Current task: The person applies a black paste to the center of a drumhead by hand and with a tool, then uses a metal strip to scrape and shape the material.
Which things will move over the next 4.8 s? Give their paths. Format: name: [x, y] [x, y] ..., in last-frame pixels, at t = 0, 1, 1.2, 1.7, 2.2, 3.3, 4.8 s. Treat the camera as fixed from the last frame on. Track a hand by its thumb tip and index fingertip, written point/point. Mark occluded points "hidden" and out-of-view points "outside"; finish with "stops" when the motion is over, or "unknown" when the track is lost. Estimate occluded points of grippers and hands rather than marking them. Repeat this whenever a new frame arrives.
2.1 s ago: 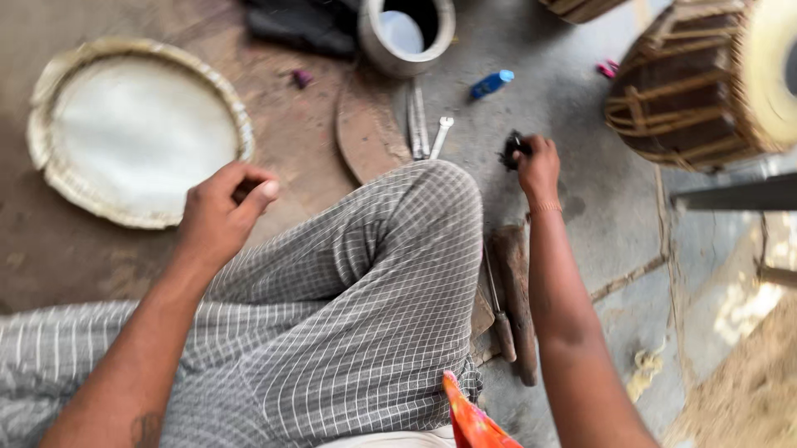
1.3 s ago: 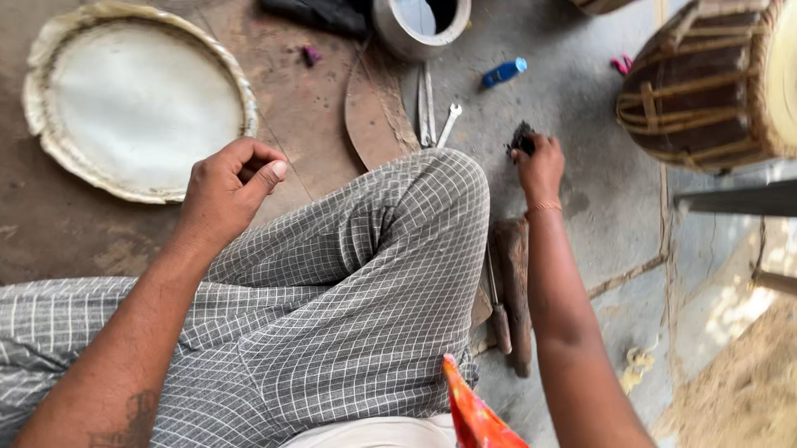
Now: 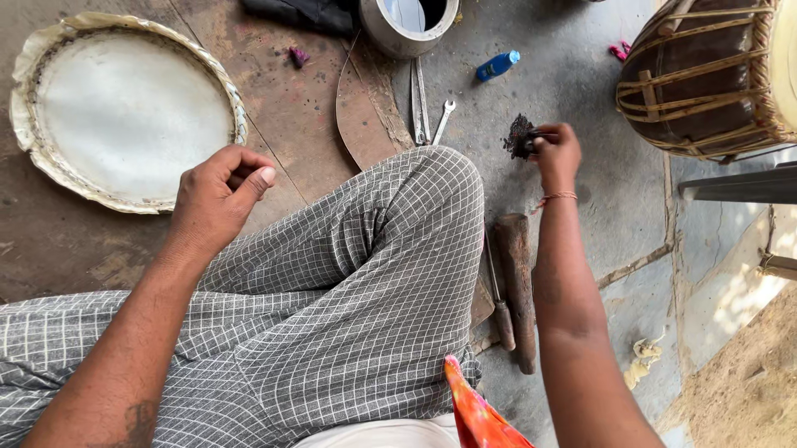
round white drumhead with braided rim: [127, 113] [127, 113] [127, 113] [127, 113] [145, 125] [179, 144] [199, 148]
lump of black paste: [532, 141] [551, 121] [553, 118] [294, 42] [201, 62] [198, 100] [176, 165]
left hand: [273, 174]/[267, 174] [246, 158]/[243, 155] [200, 149]/[199, 147] outside [63, 132]/[37, 111] [90, 155]/[74, 153] [83, 128]/[97, 127]
right hand: [538, 139]/[541, 128] [562, 118]/[562, 111] [569, 116]/[565, 109] [281, 19]/[264, 6] [184, 44]/[184, 44] [177, 119]/[163, 92] [188, 144]/[186, 129]

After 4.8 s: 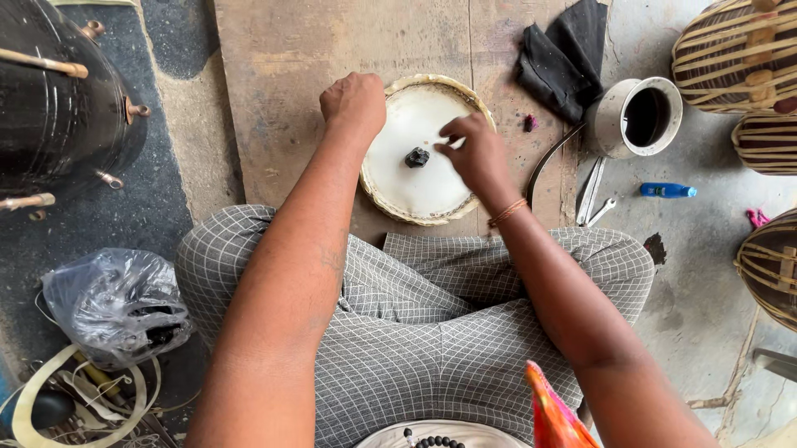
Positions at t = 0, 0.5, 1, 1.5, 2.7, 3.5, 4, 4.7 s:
lump of black paste: [417, 158] [412, 156] [431, 154] [428, 152] [482, 169] [486, 147] [486, 147] [481, 141]
left hand: [363, 98]/[368, 101] [370, 101]/[372, 101] [370, 105]/[367, 95] [372, 106]/[378, 104] [495, 240]/[500, 230] unknown
right hand: [437, 149]/[443, 138] [414, 150]/[425, 141] [439, 141]/[440, 116] [420, 134]/[436, 126] [456, 146]/[470, 131] [440, 142]/[457, 131] [445, 140]/[462, 125] [434, 139]/[455, 122]

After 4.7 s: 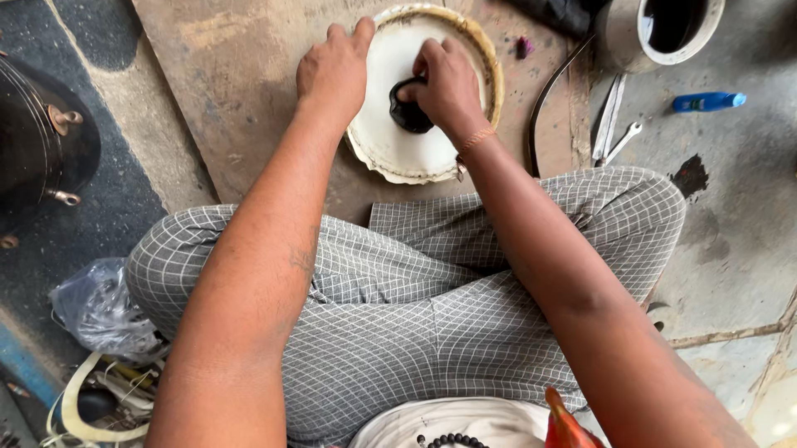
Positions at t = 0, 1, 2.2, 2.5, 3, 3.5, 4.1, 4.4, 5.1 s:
round white drumhead with braided rim: [420, 95] [417, 92] [416, 106] [422, 98] [424, 98] [424, 93] [417, 103] [420, 111] [426, 99]
lump of black paste: [410, 107] [423, 113] [410, 126] [399, 118] [397, 124] [395, 130] [397, 138] [404, 148] [393, 148]
left hand: [349, 63]/[360, 30] [345, 59]/[348, 32] [348, 70]/[347, 48] [348, 69]/[346, 45] [352, 69]/[346, 34] [351, 62]/[347, 33] [348, 65]/[348, 44] [351, 70]/[353, 54] [355, 66]/[359, 56]
right hand: [407, 97]/[426, 73] [432, 113]/[451, 85] [419, 90]/[435, 64] [420, 138]/[423, 76] [429, 142]/[422, 54] [427, 137]/[426, 40] [433, 137]/[430, 45] [439, 145]/[425, 59] [414, 142]/[418, 47]

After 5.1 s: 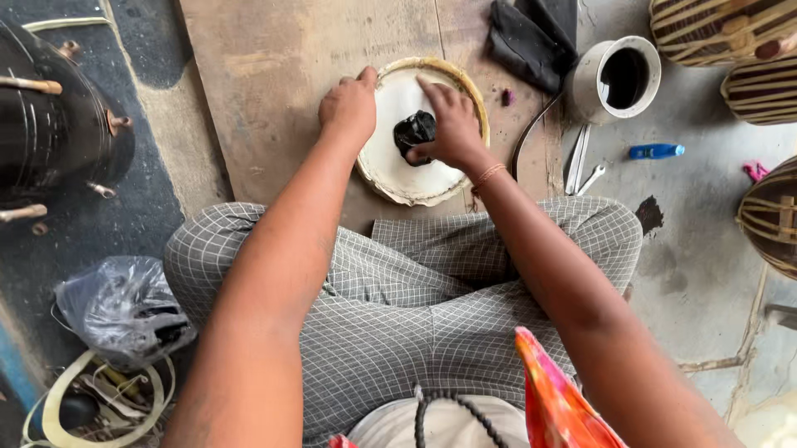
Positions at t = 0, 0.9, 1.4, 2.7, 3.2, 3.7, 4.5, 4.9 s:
left hand: [364, 96]/[367, 89] [365, 100]/[364, 82] [362, 103]/[362, 84] [365, 98]/[366, 80] [362, 97]/[365, 80] [366, 102]/[358, 88] [366, 103]/[371, 86] [359, 117]/[350, 90]
right hand: [412, 161]/[419, 83] [404, 147]/[415, 78] [398, 142]/[411, 76] [408, 121]/[423, 84] [416, 127]/[429, 87] [422, 137]/[437, 87] [411, 131]/[422, 90] [429, 111]/[443, 77]

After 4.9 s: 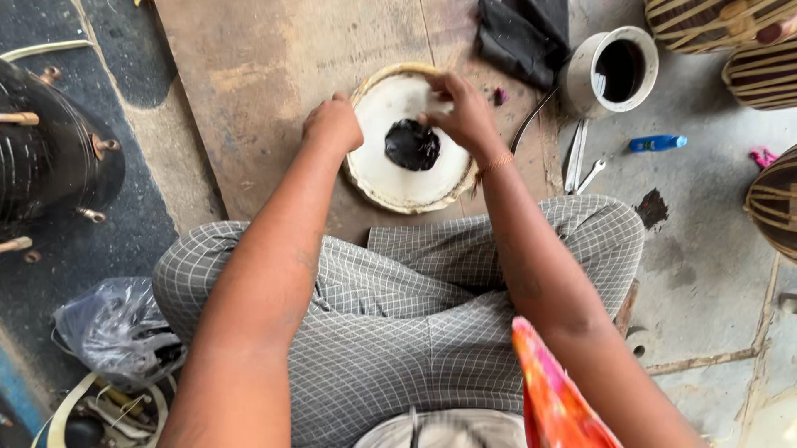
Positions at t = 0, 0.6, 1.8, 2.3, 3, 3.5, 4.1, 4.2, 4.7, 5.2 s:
left hand: [348, 129]/[337, 102] [343, 117]/[346, 99] [357, 117]/[347, 103] [360, 126]/[346, 109] [353, 123]/[350, 108] [363, 116]/[352, 98] [350, 136]/[341, 128] [363, 131]/[338, 103] [349, 115]/[350, 100] [350, 121]/[345, 100]
right hand: [417, 120]/[430, 84] [407, 129]/[423, 91] [406, 137]/[409, 98] [405, 138]/[414, 95] [401, 114]/[412, 96] [401, 141]/[412, 100] [404, 113]/[421, 86] [399, 142]/[414, 99] [394, 141]/[405, 99] [418, 104]/[422, 87]

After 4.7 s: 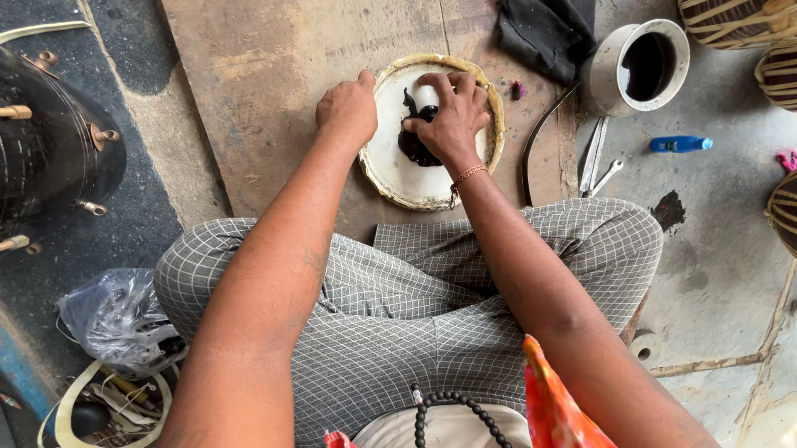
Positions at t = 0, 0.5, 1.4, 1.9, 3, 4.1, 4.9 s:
round white drumhead with braided rim: [430, 132] [429, 128] [432, 129] [434, 132] [433, 115] stops
lump of black paste: [420, 138] [429, 132] [421, 134] [424, 137] [424, 120] stops
left hand: [359, 101]/[361, 85] [360, 107]/[356, 84] [361, 97]/[363, 82] [363, 107]/[361, 84] [377, 108]/[361, 88] [367, 105]/[358, 81] [365, 92]/[370, 76]
right hand: [405, 131]/[420, 87] [433, 92]/[438, 74] [405, 129]/[434, 80] [418, 108]/[437, 82] [420, 114]/[427, 85] [414, 94]/[430, 50] [411, 134]/[428, 56]

